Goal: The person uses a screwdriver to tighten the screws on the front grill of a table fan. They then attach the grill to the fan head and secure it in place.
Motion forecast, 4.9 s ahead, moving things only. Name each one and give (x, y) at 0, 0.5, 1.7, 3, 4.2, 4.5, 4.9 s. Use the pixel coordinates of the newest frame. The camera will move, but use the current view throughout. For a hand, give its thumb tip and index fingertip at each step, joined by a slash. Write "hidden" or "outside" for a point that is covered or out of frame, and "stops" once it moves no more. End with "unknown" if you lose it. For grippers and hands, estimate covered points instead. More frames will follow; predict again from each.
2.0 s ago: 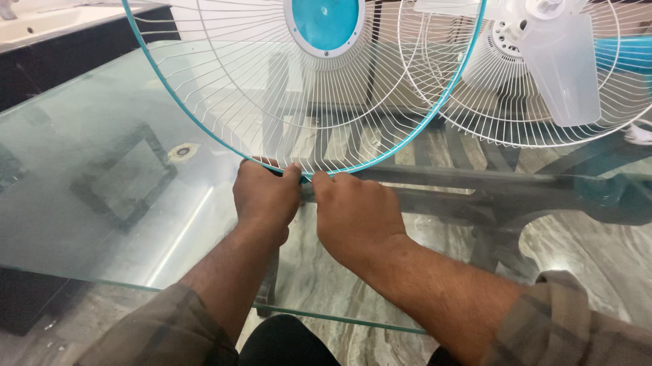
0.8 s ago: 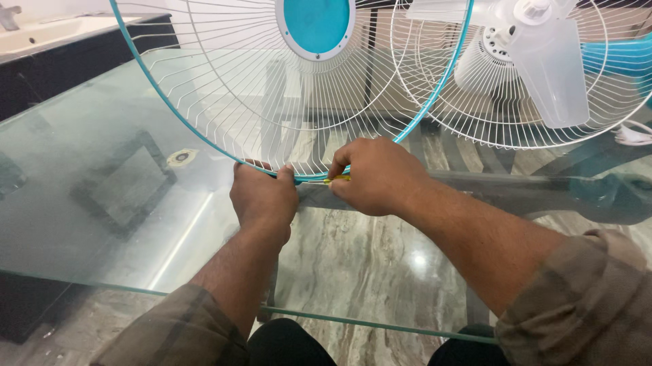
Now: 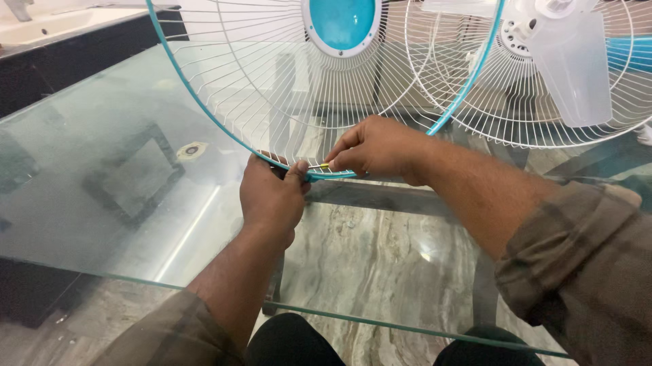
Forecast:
teal-rimmed front fan grill: (334, 39) (333, 51) (331, 39) (337, 47) (314, 41) (320, 41) (324, 37)
yellow-handled screwdriver: (324, 166) (326, 167) (308, 165) (367, 167) (437, 124) (423, 124) (412, 131)
left hand: (303, 162)/(287, 166) (279, 154)/(290, 171) (287, 157)/(294, 170) (287, 164)/(290, 174) (290, 167)/(252, 156) (293, 160)/(253, 146) (316, 164)/(264, 125)
right hand: (334, 169)/(331, 170) (332, 169)/(328, 171) (317, 167)/(320, 159) (351, 183)/(375, 185) (399, 149)/(405, 146) (391, 155)/(400, 153) (383, 151)/(402, 157)

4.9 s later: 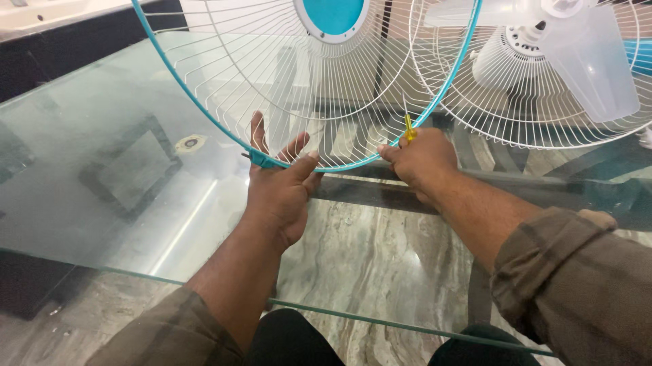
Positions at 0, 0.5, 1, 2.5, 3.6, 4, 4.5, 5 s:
teal-rimmed front fan grill: (322, 30) (285, 27) (300, 30) (333, 24) (320, 26) (310, 33) (312, 30) (316, 37)
yellow-handled screwdriver: (410, 128) (348, 170) (335, 172) (326, 170) (330, 174) (333, 180) (331, 176) (332, 170)
left hand: (312, 161)/(260, 120) (292, 164)/(263, 131) (291, 163)/(266, 130) (308, 158)/(279, 141) (301, 156)/(276, 142) (297, 160)/(272, 146) (309, 159)/(275, 149) (318, 167)/(277, 145)
right hand: (380, 148)/(399, 154) (360, 165)/(362, 165) (341, 172)/(339, 171) (337, 168)/(344, 170) (343, 174)/(351, 175) (342, 189)/(353, 193) (341, 185)/(351, 189) (346, 170)/(359, 162)

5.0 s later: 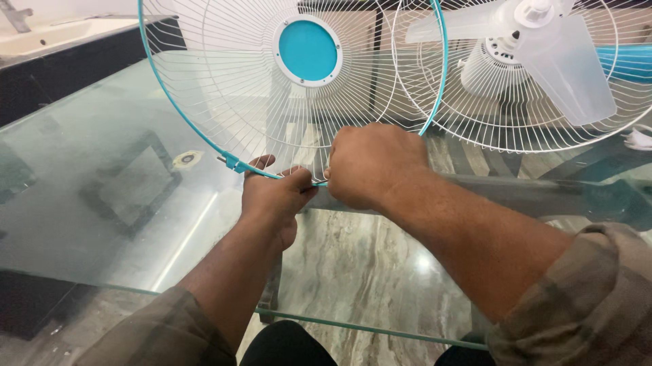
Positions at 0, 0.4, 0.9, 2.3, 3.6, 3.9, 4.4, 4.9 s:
teal-rimmed front fan grill: (303, 55) (317, 44) (317, 47) (293, 57) (278, 57) (291, 51) (294, 52) (307, 52)
yellow-handled screwdriver: (321, 182) (323, 184) (442, 130) (402, 140) (344, 182) (346, 187) (372, 175) hidden
left hand: (309, 179)/(270, 159) (310, 178)/(269, 156) (307, 176)/(265, 158) (308, 176)/(242, 157) (305, 174)/(239, 166) (297, 175)/(236, 160) (299, 174)/(236, 158) (302, 174)/(238, 151)
right hand: (334, 181)/(348, 173) (332, 183)/(341, 179) (403, 140)/(421, 159) (370, 161)/(379, 167) (363, 183)/(358, 183) (356, 192)/(357, 187) (383, 174)/(385, 172) (383, 166)/(382, 164)

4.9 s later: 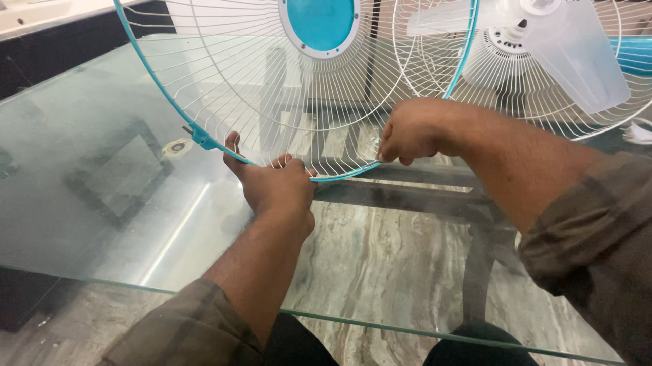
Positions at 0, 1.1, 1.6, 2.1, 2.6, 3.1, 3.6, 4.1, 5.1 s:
teal-rimmed front fan grill: (308, 35) (282, 37) (286, 42) (285, 47) (285, 43) (269, 66) (253, 106) (231, 114) (239, 114)
yellow-handled screwdriver: hidden hidden (411, 152) (399, 165) (419, 132) (403, 134) (388, 142) (400, 144) (385, 163)
left hand: (300, 165)/(234, 138) (301, 167)/(233, 150) (297, 168)/(234, 152) (300, 171)/(232, 154) (295, 174)/(228, 157) (279, 183)/(187, 177) (261, 179)/(191, 117) (357, 144)/(352, 153) (356, 159)/(342, 170)
right hand: (384, 157)/(382, 156) (390, 161)/(384, 158) (385, 173)/(412, 182) (381, 151)/(377, 149) (377, 155)/(377, 152) (369, 155)/(372, 147) (351, 148)/(348, 151) (363, 139)/(355, 144) (368, 137)/(364, 147)

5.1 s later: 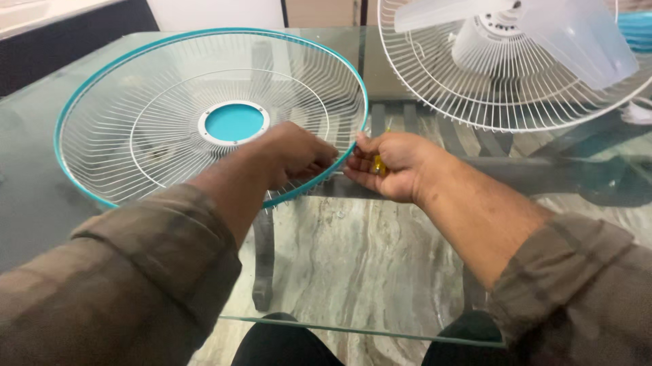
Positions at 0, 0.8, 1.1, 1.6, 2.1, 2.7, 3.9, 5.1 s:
teal-rimmed front fan grill: (224, 118) (229, 121) (236, 120) (237, 123) (241, 130) (229, 134) (248, 126) (241, 141)
yellow-handled screwdriver: (378, 163) (391, 158) (391, 156) (390, 154) (416, 141) (420, 142) (425, 142) (425, 152)
left hand: (347, 160)/(334, 172) (304, 190)/(321, 158) (288, 179)/(273, 157) (329, 166)/(323, 156) (306, 214)/(291, 208) (373, 168)/(364, 181) (375, 170)/(358, 182) (383, 156)/(375, 166)
right hand: (360, 136)/(356, 146) (372, 134)/(365, 145) (371, 134)/(365, 146) (369, 135)/(363, 149) (376, 133)/(392, 135) (385, 141)/(381, 145) (392, 134)/(388, 140) (396, 131)/(394, 137)

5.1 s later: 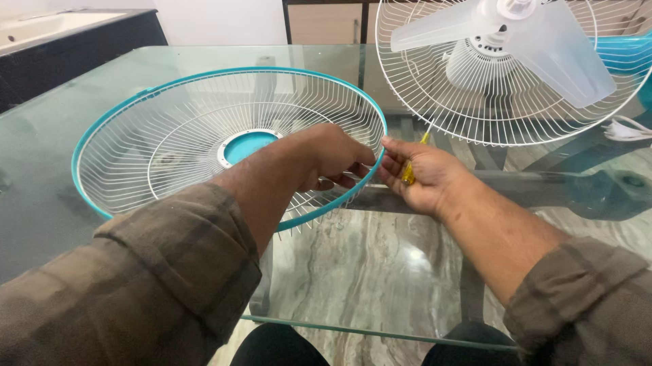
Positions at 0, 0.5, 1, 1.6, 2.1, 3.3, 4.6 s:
teal-rimmed front fan grill: (240, 147) (241, 145) (238, 146) (243, 142) (261, 148) (253, 140) (257, 142)
yellow-handled screwdriver: (416, 159) (418, 157) (416, 153) (409, 147) (434, 137) (424, 149) (426, 152)
left hand: (375, 162)/(368, 171) (376, 170)/(367, 178) (373, 175)/(365, 188) (378, 178)/(359, 197) (319, 216)/(313, 228) (381, 166)/(375, 180) (355, 194)/(346, 213)
right hand: (388, 139)/(387, 145) (387, 139)/(384, 146) (384, 147)/(383, 155) (379, 148)/(382, 163) (401, 130)/(414, 136) (395, 144)/(399, 150) (400, 137)/(400, 150)

